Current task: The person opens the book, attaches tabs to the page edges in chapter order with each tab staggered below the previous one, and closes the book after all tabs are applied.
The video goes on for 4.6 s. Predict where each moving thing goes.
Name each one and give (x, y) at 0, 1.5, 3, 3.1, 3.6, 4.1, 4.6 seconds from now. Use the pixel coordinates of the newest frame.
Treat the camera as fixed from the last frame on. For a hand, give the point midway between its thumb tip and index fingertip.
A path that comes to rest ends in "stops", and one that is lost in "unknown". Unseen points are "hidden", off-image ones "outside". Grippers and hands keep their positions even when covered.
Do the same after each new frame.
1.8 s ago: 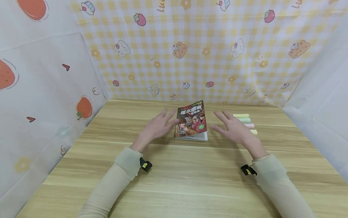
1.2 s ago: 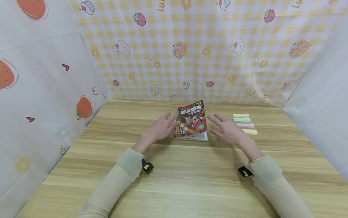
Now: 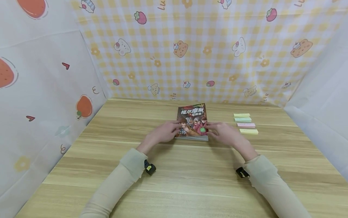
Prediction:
left hand: (180, 128) (180, 134) (184, 138) stops
right hand: (204, 130) (205, 140) (205, 138) stops

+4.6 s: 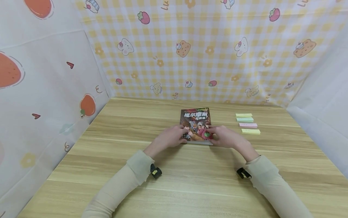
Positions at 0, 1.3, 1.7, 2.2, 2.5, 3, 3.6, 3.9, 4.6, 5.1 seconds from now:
left hand: (187, 138) (187, 136) (190, 136) (191, 136) (193, 135) (195, 131) (192, 130) (190, 128) (187, 127) (187, 127)
right hand: (207, 136) (205, 130) (204, 129) (203, 127) (202, 126) (201, 125) (200, 123) (204, 117) (206, 117) (201, 115)

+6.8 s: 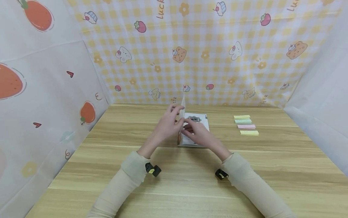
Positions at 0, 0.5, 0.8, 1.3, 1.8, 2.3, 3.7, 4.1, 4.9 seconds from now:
paperback book with illustrated cover: (192, 127) (190, 126) (188, 126) (184, 125) (183, 126) (182, 127) stops
left hand: (182, 113) (177, 116) (174, 118) (168, 121) (168, 123) (165, 126) (162, 134) stops
right hand: (179, 127) (175, 131) (173, 134) (171, 139) (170, 143) (172, 144) (174, 146) (175, 146) (185, 132)

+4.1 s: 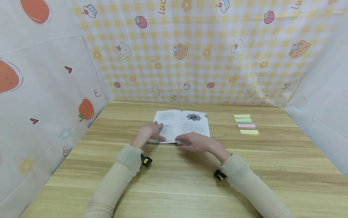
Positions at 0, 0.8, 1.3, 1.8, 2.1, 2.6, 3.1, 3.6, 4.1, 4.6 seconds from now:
right hand: (175, 145) (185, 130) (191, 129) (197, 130) (199, 132) (198, 135) (200, 136) (199, 137) (198, 138) (197, 138)

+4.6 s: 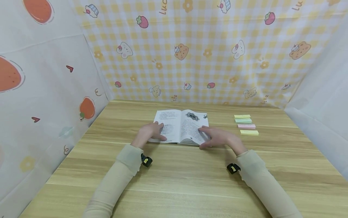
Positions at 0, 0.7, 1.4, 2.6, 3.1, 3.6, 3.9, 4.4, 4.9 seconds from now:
left hand: (162, 132) (164, 133) (175, 127) (186, 129) (185, 129) (184, 129) (184, 128) (185, 126) (185, 119)
right hand: (197, 138) (195, 138) (191, 136) (189, 128) (191, 125) (197, 118) (198, 117) (190, 118) (184, 123)

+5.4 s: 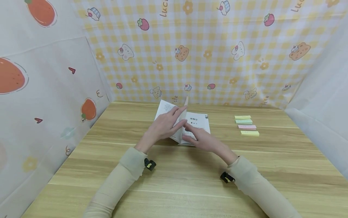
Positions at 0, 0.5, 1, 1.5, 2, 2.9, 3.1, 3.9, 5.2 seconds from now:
left hand: (185, 114) (181, 112) (176, 115) (175, 119) (173, 125) (169, 130) (169, 131) unknown
right hand: (180, 129) (177, 136) (175, 142) (175, 143) (174, 146) (176, 147) (178, 146) (182, 140) (177, 116)

